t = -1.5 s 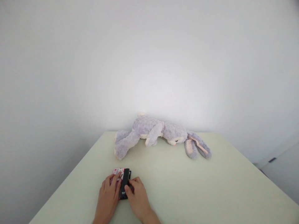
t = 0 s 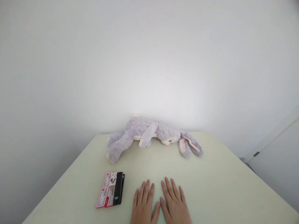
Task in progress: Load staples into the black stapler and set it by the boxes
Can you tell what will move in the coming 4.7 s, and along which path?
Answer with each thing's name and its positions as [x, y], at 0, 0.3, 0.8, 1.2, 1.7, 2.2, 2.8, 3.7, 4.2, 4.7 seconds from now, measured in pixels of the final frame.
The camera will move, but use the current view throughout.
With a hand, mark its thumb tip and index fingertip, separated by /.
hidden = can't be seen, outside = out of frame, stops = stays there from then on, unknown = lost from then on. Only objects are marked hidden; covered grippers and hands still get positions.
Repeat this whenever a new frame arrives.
black stapler: [119, 188] [119, 188] [119, 188] [119, 188] [119, 187] [150, 185] [155, 182] [162, 181] stops
red and white staple box with gray picture: [110, 197] [110, 197] [110, 197] [110, 197] [110, 197] [110, 197] [110, 197] [143, 200] [163, 202] [154, 204]
left hand: [155, 202]/[155, 185] [155, 202]/[155, 185] [155, 202]/[155, 185] [155, 202]/[155, 185] [156, 216]/[158, 197] unknown
right hand: [162, 199]/[162, 182] [162, 199]/[162, 183] [162, 199]/[162, 182] [163, 199]/[162, 183] [118, 189]/[126, 169] [154, 190]/[145, 181] [160, 173]/[160, 168] [161, 207]/[161, 212] [170, 200]/[172, 203] [159, 199]/[156, 203]

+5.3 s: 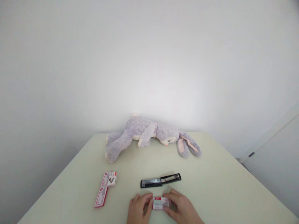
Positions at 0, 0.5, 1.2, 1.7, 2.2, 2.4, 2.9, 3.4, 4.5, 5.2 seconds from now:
black stapler: [161, 181] [162, 183] [165, 189] [165, 190] [155, 192] [154, 192] [166, 187] [155, 193] stops
red and white staple box with gray picture: [161, 203] [159, 208] [159, 208] [159, 208] [159, 208] [159, 208] [145, 200] [148, 198] hidden hidden
red-bordered white staple box: [101, 197] [101, 197] [101, 197] [101, 197] [101, 197] [101, 197] [101, 197] [101, 197] [149, 199] [149, 199]
red-bordered white staple box: [106, 179] [106, 179] [106, 179] [106, 179] [106, 179] [106, 179] [106, 179] [106, 179] [106, 179] [117, 207]
left hand: [152, 202]/[153, 197] [149, 193]/[150, 185] [153, 201]/[152, 192] [153, 202]/[152, 192] [153, 201]/[152, 192] [147, 200]/[148, 192] [140, 216]/[153, 190] [136, 206]/[137, 184] [153, 213]/[153, 192] [113, 216]/[118, 196]
right hand: [168, 210]/[164, 201] [157, 196]/[153, 194] [156, 196]/[151, 195] [163, 202]/[163, 202] [160, 196]/[159, 191] [160, 198]/[158, 191] [164, 187]/[170, 189] [154, 194]/[159, 198] stops

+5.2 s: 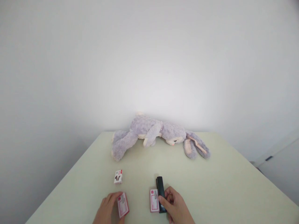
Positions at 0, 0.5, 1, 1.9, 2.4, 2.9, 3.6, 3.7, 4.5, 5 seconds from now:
black stapler: [161, 194] [162, 195] [162, 194] [201, 188] [211, 185] stops
red-bordered white staple box: [123, 205] [155, 198] [155, 198] [197, 194] [206, 190] stops
small white box with black picture: [118, 177] [118, 177] [147, 180] [190, 177] [198, 174] stops
left hand: [119, 213]/[123, 193] [146, 201]/[148, 181] [145, 177]/[146, 180] [190, 184]/[193, 182] [163, 189]/[164, 185] [146, 204]/[145, 185] [146, 203]/[145, 186] stops
right hand: [160, 195]/[165, 200] [164, 196]/[166, 194] [159, 210]/[165, 185] [202, 205]/[199, 183] [218, 211]/[218, 194] unknown

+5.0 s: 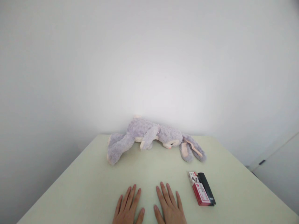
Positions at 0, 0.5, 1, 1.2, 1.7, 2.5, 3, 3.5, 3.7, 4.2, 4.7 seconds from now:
black stapler: [206, 189] [206, 189] [206, 189] [206, 189] [206, 189] [164, 203] [177, 204] [178, 205] [177, 207] [179, 207] [157, 198]
red and white staple box with gray picture: hidden hidden hidden hidden hidden hidden [145, 213] [140, 205] [140, 205] [155, 204] outside
red-bordered white staple box: hidden hidden hidden hidden hidden hidden [142, 207] [123, 207] [122, 209] [117, 209] [117, 209]
red-bordered white staple box: [202, 194] [202, 194] [202, 194] [202, 194] [202, 194] [156, 208] [137, 202] [136, 184] stops
small white box with black picture: [194, 178] [194, 178] [194, 178] [194, 178] [194, 178] [156, 188] [152, 174] stops
right hand: [157, 206]/[157, 188] [157, 206]/[157, 187] [158, 207]/[157, 188] [158, 207]/[158, 188] [178, 201]/[178, 184] [166, 196]/[162, 193] [176, 196]/[176, 191] [176, 199]/[177, 192] [175, 202]/[177, 193] [181, 211]/[177, 196] [155, 196]/[157, 195]

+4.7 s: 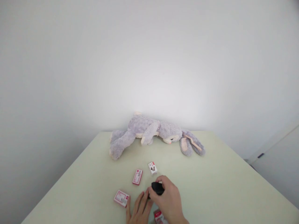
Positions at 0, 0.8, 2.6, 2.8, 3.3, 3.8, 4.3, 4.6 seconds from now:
black stapler: [157, 189] [167, 188] [167, 188] [166, 185] [156, 188] [157, 187] [158, 188] [166, 184]
red and white staple box with gray picture: [161, 217] [160, 213] [160, 208] [159, 208] [159, 208] [118, 212] [130, 206] [144, 196]
red-bordered white staple box: [122, 198] [122, 198] [122, 198] [122, 198] [122, 198] [116, 194] [127, 197] [140, 190]
right hand: [155, 187]/[158, 186] [164, 207]/[167, 219] [170, 208]/[172, 211] [177, 187]/[177, 182] [158, 195]/[160, 188] [161, 193]/[162, 188] [162, 193]/[163, 188] [167, 187]/[171, 187]

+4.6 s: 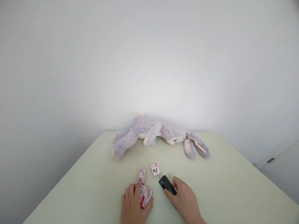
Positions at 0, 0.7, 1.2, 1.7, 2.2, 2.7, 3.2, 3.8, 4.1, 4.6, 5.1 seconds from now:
black stapler: [168, 186] [164, 181] [138, 192] [117, 191] stops
red and white staple box with gray picture: [146, 198] [155, 186] [130, 197] [109, 197] [108, 199] stops
red-bordered white staple box: [142, 192] hidden hidden hidden [100, 201] stops
red-bordered white staple box: [142, 176] [148, 171] [127, 178] [108, 180] stops
small white box with black picture: [155, 169] [155, 170] [132, 178] [112, 181] stops
left hand: [147, 197]/[143, 181] [155, 185]/[152, 170] [130, 194]/[130, 178] [107, 196]/[109, 181] [154, 199]/[153, 181] stops
right hand: [170, 190]/[174, 189] [160, 179]/[164, 183] [138, 193]/[137, 192] [123, 192]/[123, 184] [165, 200]/[165, 183] [163, 200]/[164, 183] stops

